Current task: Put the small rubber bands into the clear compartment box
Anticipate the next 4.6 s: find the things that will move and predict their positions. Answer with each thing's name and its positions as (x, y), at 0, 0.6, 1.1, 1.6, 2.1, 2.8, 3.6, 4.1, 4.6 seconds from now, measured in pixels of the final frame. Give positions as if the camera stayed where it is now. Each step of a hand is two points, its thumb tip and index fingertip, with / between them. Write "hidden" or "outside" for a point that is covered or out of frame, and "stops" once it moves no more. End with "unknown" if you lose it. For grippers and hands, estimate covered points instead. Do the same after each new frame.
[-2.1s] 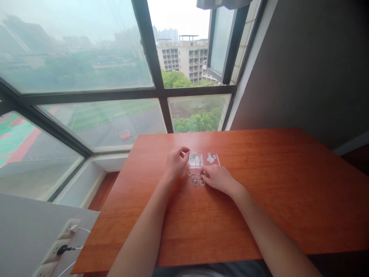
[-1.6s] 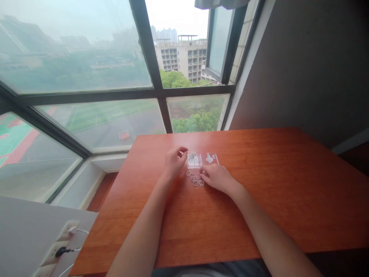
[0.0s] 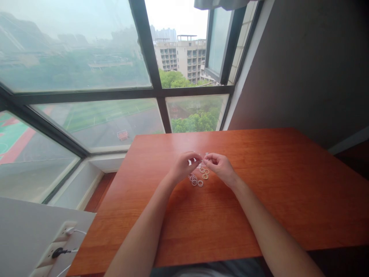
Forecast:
pale green rubber band: (202, 159) (186, 153) (189, 155) hidden hidden hidden hidden hidden hidden
pale green rubber band: (202, 169) (202, 169) (202, 169) (202, 169) (202, 169) (202, 169) (201, 170) (201, 164) (202, 160)
left hand: (201, 162)/(202, 162) (185, 152)/(185, 152) (185, 153)/(186, 151) (187, 157)/(188, 156) (187, 157)/(189, 157) (187, 157)/(188, 156) (188, 157)/(188, 159) (187, 156)/(188, 157) (199, 162)/(202, 162)
right hand: (204, 161)/(204, 162) (205, 160)/(205, 161) (206, 160)/(206, 161) (207, 163)/(206, 163) (207, 164)/(205, 164) (204, 172)/(203, 172) (203, 171)/(202, 172) (203, 167)/(202, 168) (204, 164)/(203, 164)

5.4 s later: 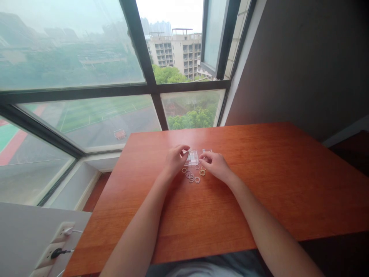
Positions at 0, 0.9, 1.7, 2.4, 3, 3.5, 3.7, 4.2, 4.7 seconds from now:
yellow rubber band: (202, 173) (202, 173) (201, 171) (200, 158) (187, 151) (190, 151) hidden hidden hidden
left hand: (187, 153)/(190, 150) (183, 153)/(186, 151) (183, 152)/(186, 151) (198, 160)/(200, 159) (187, 152)/(187, 153) (188, 153)/(190, 150) (187, 152)/(188, 150) stops
right hand: (202, 161)/(200, 162) (206, 170)/(203, 170) (203, 172)/(203, 174) (203, 158)/(203, 159) (203, 159)/(202, 159) (203, 161)/(202, 162) (206, 162)/(204, 163) (204, 169)/(202, 171) (201, 170)/(198, 169)

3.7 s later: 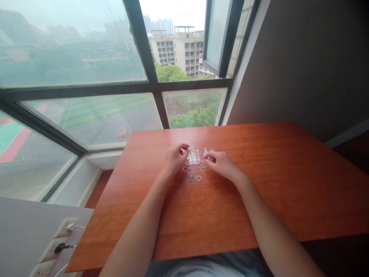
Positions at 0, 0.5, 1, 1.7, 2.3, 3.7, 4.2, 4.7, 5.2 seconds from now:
yellow rubber band: (203, 169) (201, 171) (200, 170) (199, 170) (202, 157) (192, 150) hidden hidden hidden
right hand: (207, 161)/(205, 162) (205, 168)/(204, 170) (203, 169)/(200, 168) (203, 171)/(200, 170) (204, 159)/(203, 159) (204, 167)/(202, 168) (204, 169)/(203, 172) (205, 169)/(205, 171) (203, 164)/(202, 164)

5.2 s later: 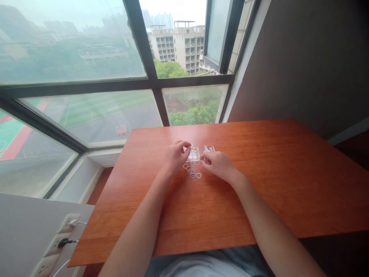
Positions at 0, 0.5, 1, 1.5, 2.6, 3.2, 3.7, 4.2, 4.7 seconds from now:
yellow rubber band: (201, 158) (199, 152) (199, 152) (191, 148) hidden hidden hidden hidden hidden
yellow rubber band: (186, 165) (186, 165) (186, 165) (186, 165) (186, 165) (197, 166) (198, 166) (199, 157) (199, 153)
left hand: (189, 149)/(191, 148) (198, 151)/(198, 154) (199, 152)/(198, 155) (190, 149)/(191, 149) (186, 146)/(187, 145) (185, 147)/(187, 147) (186, 148)/(188, 147) (189, 150)/(192, 149) (198, 155)/(199, 155)
right hand: (203, 162)/(202, 162) (204, 156)/(202, 157) (204, 158)/(201, 158) (203, 163)/(201, 163) (195, 169)/(188, 166) (202, 169)/(199, 169) (201, 169)/(201, 170) (201, 160)/(201, 161) (202, 157)/(201, 157)

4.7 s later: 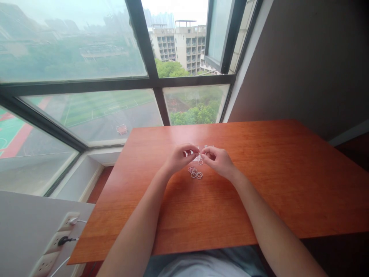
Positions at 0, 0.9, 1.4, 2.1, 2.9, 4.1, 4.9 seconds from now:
yellow rubber band: (199, 152) (192, 148) hidden hidden hidden hidden hidden
pale blue rubber band: (201, 162) (201, 162) (201, 162) (201, 162) (200, 153) (188, 150) (189, 156)
left hand: (199, 154)/(199, 154) (191, 149)/(191, 148) (188, 147)/(189, 146) (185, 148)/(187, 147) (195, 153)/(198, 151) (186, 149)/(187, 149) (185, 149)/(187, 149)
right hand: (202, 156)/(202, 157) (202, 160)/(200, 161) (204, 160)/(202, 161) (204, 164)/(204, 165) (203, 155)/(203, 156) (201, 155)/(203, 157) (198, 170)/(197, 172)

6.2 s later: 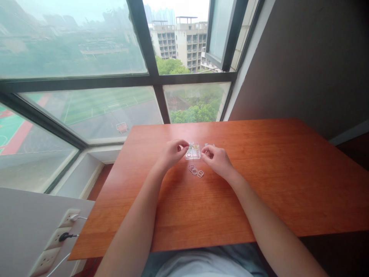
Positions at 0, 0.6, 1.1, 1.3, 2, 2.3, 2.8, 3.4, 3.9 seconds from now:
pale blue rubber band: (202, 154) (200, 153) (188, 150) (190, 154) (190, 154) (190, 154) (190, 154) (190, 154) hidden
pale blue rubber band: (200, 173) (200, 173) (200, 173) (200, 173) (200, 173) (196, 171) (198, 168) (198, 167) (201, 152)
left hand: (189, 148)/(190, 148) (198, 155)/(199, 156) (186, 148)/(187, 149) (186, 148)/(188, 149) (186, 147)/(188, 148) (186, 147)/(188, 148) (186, 148)/(188, 148) (187, 148)/(188, 148) (191, 149)/(192, 150)
right hand: (204, 155)/(203, 155) (204, 154)/(203, 154) (204, 155)/(203, 155) (204, 156)/(203, 156) (196, 170)/(198, 172) (198, 169)/(198, 172) (200, 167)/(200, 169) (200, 168)/(201, 169) (203, 154)/(203, 154)

